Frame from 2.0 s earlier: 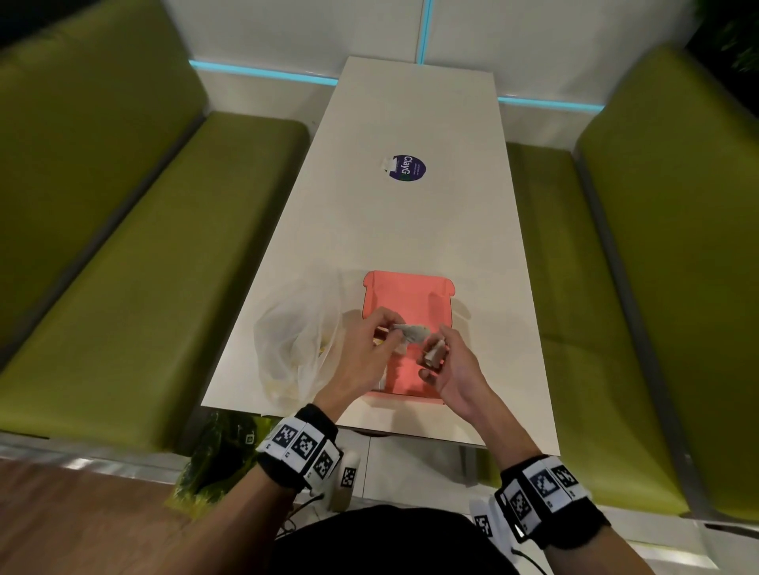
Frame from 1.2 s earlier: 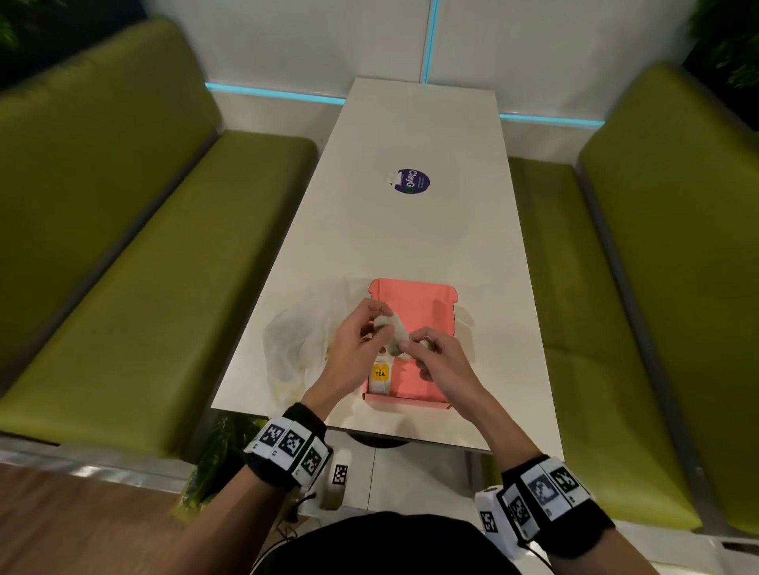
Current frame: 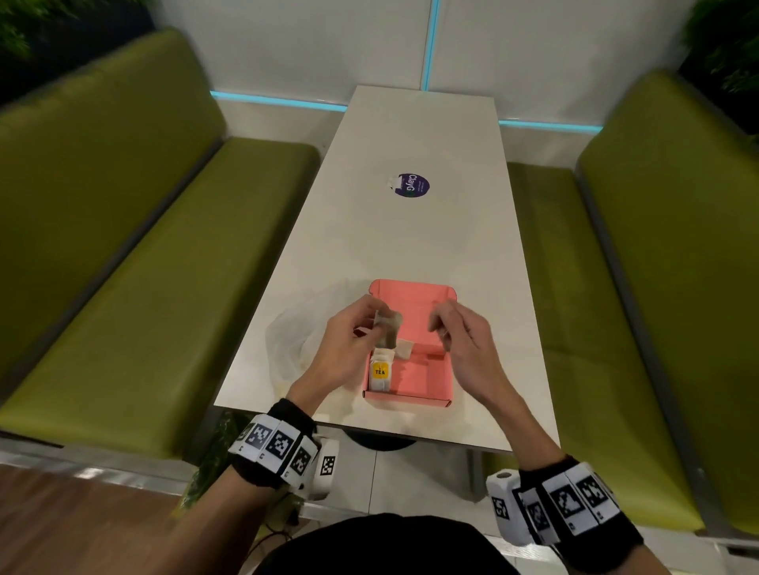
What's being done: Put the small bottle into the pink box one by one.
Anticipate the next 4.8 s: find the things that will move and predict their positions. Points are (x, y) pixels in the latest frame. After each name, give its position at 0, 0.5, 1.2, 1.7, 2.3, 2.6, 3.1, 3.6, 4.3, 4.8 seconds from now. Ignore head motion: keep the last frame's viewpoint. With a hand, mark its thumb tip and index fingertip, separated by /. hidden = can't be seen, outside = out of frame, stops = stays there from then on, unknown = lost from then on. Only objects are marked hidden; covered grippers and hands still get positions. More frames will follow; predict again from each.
white tea bag with tag: (388, 325) (404, 302) (412, 316) (433, 332) (417, 342) (412, 357) (399, 352) (401, 347) (403, 344) hidden
tea bag with yellow tag: hidden hidden hidden hidden (457, 320) (443, 336) hidden hidden (431, 333) (435, 338)
left hand: (380, 328)/(389, 319) (400, 312)/(402, 289) (405, 338)/(419, 322) (419, 344)/(435, 322) (408, 350)/(413, 338) (404, 362)/(400, 350) (405, 390)/(404, 379) (418, 398)/(409, 385) (424, 387)/(402, 382) (436, 340)/(438, 316)
right hand: (443, 305)/(433, 335) (422, 329)/(418, 357) (413, 334)/(426, 364) (428, 312)/(439, 333) (420, 326)/(415, 321) (418, 342)/(421, 345) (401, 353)/(405, 354) (405, 336)/(407, 339) (412, 332)/(419, 336) (437, 318)/(417, 327)

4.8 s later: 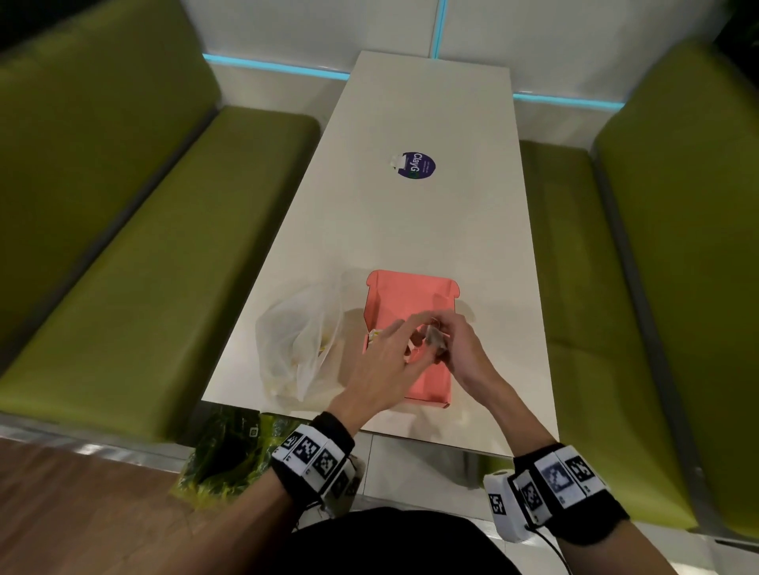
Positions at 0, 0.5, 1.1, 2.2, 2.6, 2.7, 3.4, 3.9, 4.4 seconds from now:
tea bag with yellow tag: (434, 340) (414, 341) (404, 338) (399, 346) (390, 342) (388, 340) (376, 326) (391, 345) (402, 355)
left hand: (435, 344)/(439, 317) (402, 338)/(412, 340) (398, 325)/(405, 337) (392, 344)/(396, 343) (378, 339)/(382, 337) (376, 340)/(380, 336) (366, 327)/(369, 323) (388, 332)/(377, 328) (402, 357)/(406, 365)
right hand: (438, 319)/(415, 327) (431, 332)/(419, 326) (426, 343)/(420, 347) (411, 342)/(402, 344) (401, 349)/(396, 357) (403, 349)/(398, 356) (395, 374)/(382, 354) (399, 328)/(399, 323) (408, 341)/(407, 346)

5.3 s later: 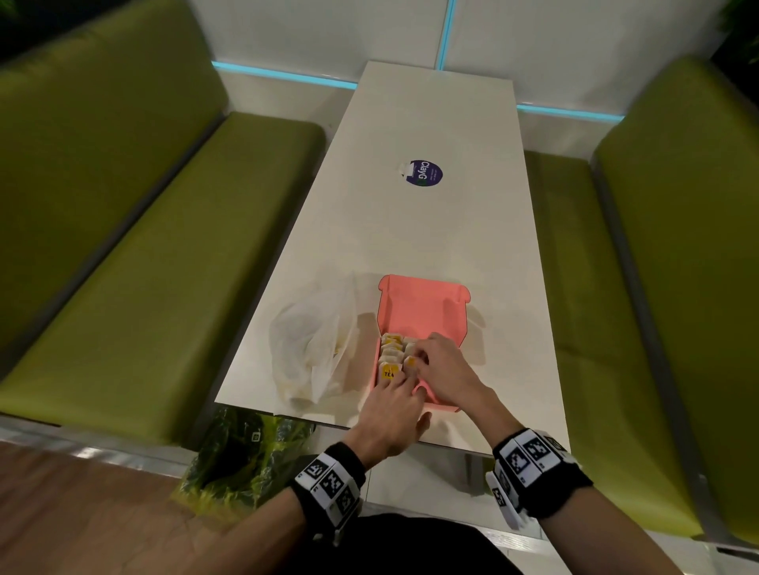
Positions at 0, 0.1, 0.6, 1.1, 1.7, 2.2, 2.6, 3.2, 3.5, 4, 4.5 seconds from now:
translucent plastic bag: (312, 339) (312, 339) (312, 339) (312, 339) (313, 322) (315, 335) (311, 334) (312, 333) (314, 328) (323, 330) (306, 340)
bunch of tea bags: hidden hidden hidden hidden hidden hidden hidden hidden hidden (341, 351) (393, 342)
left hand: (429, 408)/(420, 388) (430, 409)/(418, 386) (427, 421)/(413, 393) (424, 411)/(416, 396) (322, 338)/(318, 339) (305, 337)/(305, 344) (322, 351)/(317, 357) (325, 351)/(318, 357) (328, 345)/(324, 348) (318, 360)/(320, 335) (336, 345)/(339, 326)
right hand: (416, 360)/(412, 366) (418, 355)/(415, 364) (418, 364)/(414, 362) (422, 375)/(407, 364) (348, 364)/(329, 347) (343, 359)/(336, 353) (335, 369)/(335, 369) (335, 367)/(342, 377) (333, 355)/(331, 364) (340, 343)/(337, 353) (398, 348)/(389, 341)

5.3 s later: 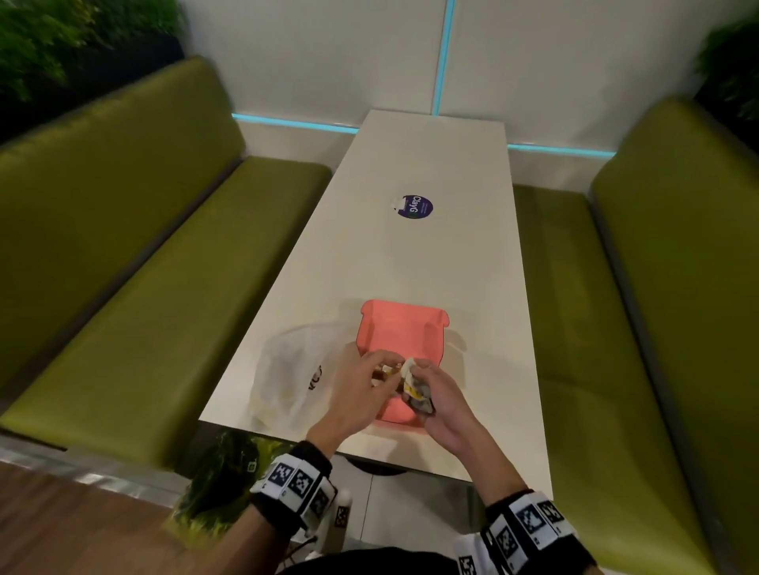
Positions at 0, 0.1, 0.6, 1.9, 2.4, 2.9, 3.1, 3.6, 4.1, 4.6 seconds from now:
bunch of tea bags: (415, 389) (414, 388) (419, 395) (407, 373) (407, 386) (396, 402) (395, 403) (401, 401) (403, 399) (387, 399)
tea bag with yellow tag: hidden hidden (385, 372) (368, 367) (378, 366) (378, 362) (378, 363) (390, 359) (387, 361) (377, 366)
left hand: (398, 374)/(405, 366) (395, 377)/(401, 368) (371, 367)/(376, 357) (373, 358)/(373, 348) (370, 369)/(357, 355) (361, 362)/(361, 360) (357, 362)/(359, 362) (351, 354)/(355, 345) (360, 357)/(363, 355) (366, 358)/(370, 356)
right hand: (412, 370)/(402, 365) (414, 372)/(402, 365) (417, 363)/(408, 375) (376, 369)/(383, 353) (394, 353)/(388, 359) (380, 370)/(377, 378) (380, 367)/(378, 377) (388, 370)/(385, 376) (392, 371)/(391, 378) (382, 357)/(367, 365)

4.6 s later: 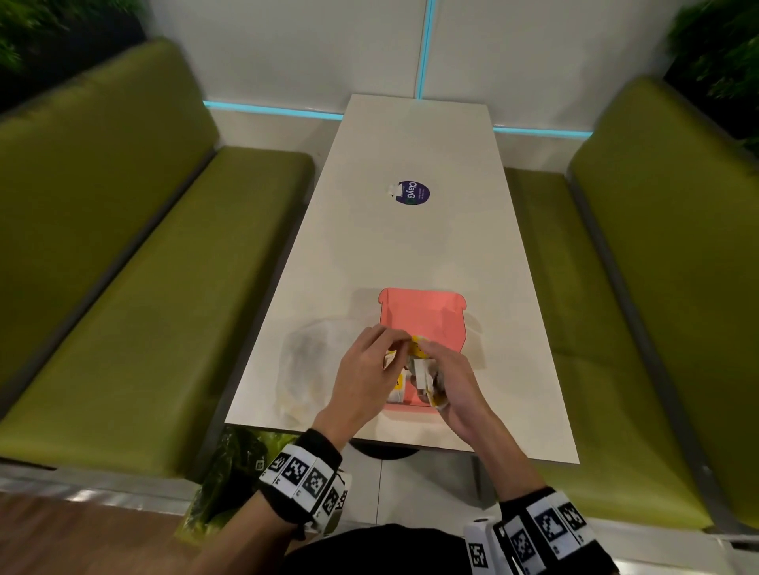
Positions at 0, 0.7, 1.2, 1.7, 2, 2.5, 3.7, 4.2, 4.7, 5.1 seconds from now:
bunch of tea bags: (432, 384) (435, 388) (437, 385) (442, 377) (440, 376) (442, 372) (446, 386) (430, 393) (426, 381) (444, 382)
tea bag with yellow tag: (417, 352) (420, 353) (423, 350) (431, 341) (432, 336) (433, 331) (426, 366) (416, 376) (415, 366) (418, 361)
left hand: (407, 346)/(408, 343) (401, 353)/(401, 345) (405, 349)/(407, 348) (407, 361)/(408, 363) (410, 362)/(415, 356) (416, 364)/(425, 355) (422, 359)/(428, 358) (418, 401)/(418, 394) (418, 405)/(416, 404) (430, 392)/(429, 380)
right hand: (421, 343)/(407, 353) (418, 352)/(408, 357) (423, 351)/(413, 356) (429, 341)/(424, 355) (431, 336)/(421, 343) (432, 332)/(424, 334) (428, 369)/(421, 375) (418, 381)/(421, 393) (421, 371)/(424, 368) (441, 354)/(441, 364)

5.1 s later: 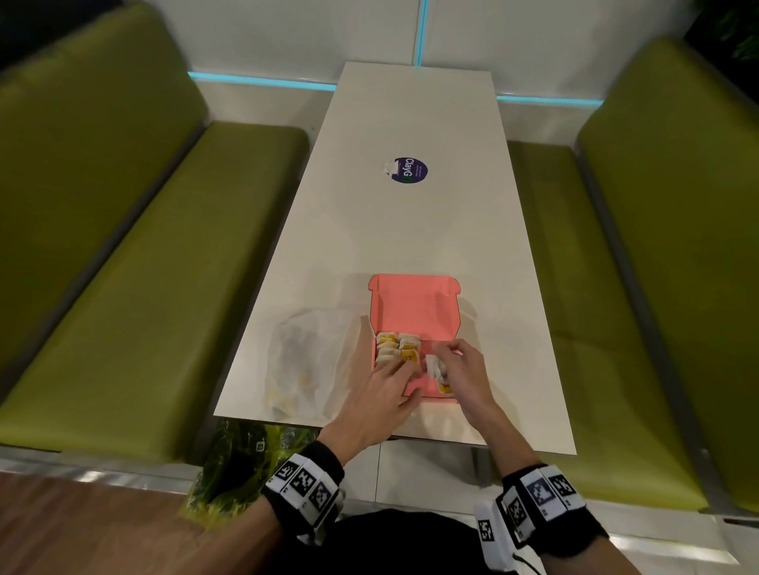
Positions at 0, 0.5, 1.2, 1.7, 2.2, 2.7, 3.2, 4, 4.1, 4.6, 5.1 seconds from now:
bunch of tea bags: (438, 373) (439, 374) (439, 376) (446, 367) (438, 367) (451, 366) (428, 367) (429, 376) (430, 376) (428, 381) (420, 400)
tea bag with yellow tag: hidden hidden (415, 340) (402, 334) (406, 346) (396, 340) (398, 341) (389, 336) (388, 333) (387, 331) (386, 326)
left hand: (422, 386)/(422, 372) (424, 349)/(431, 346) (400, 334)/(405, 333) (383, 326)/(388, 327) (392, 326)/(402, 326) (388, 328)/(386, 328) (395, 326)/(388, 327) (378, 331)/(384, 331) (378, 328)/(384, 329) (378, 327)/(384, 325) (377, 326)/(379, 324)
right hand: (434, 344)/(435, 355) (436, 337)/(423, 351) (437, 333)/(423, 345) (426, 344)/(424, 323) (409, 345)/(406, 342) (424, 347)/(422, 343) (408, 342)/(403, 340) (404, 350)/(396, 355) (406, 347)/(394, 348) (400, 357)/(391, 354) (389, 367)/(377, 342)

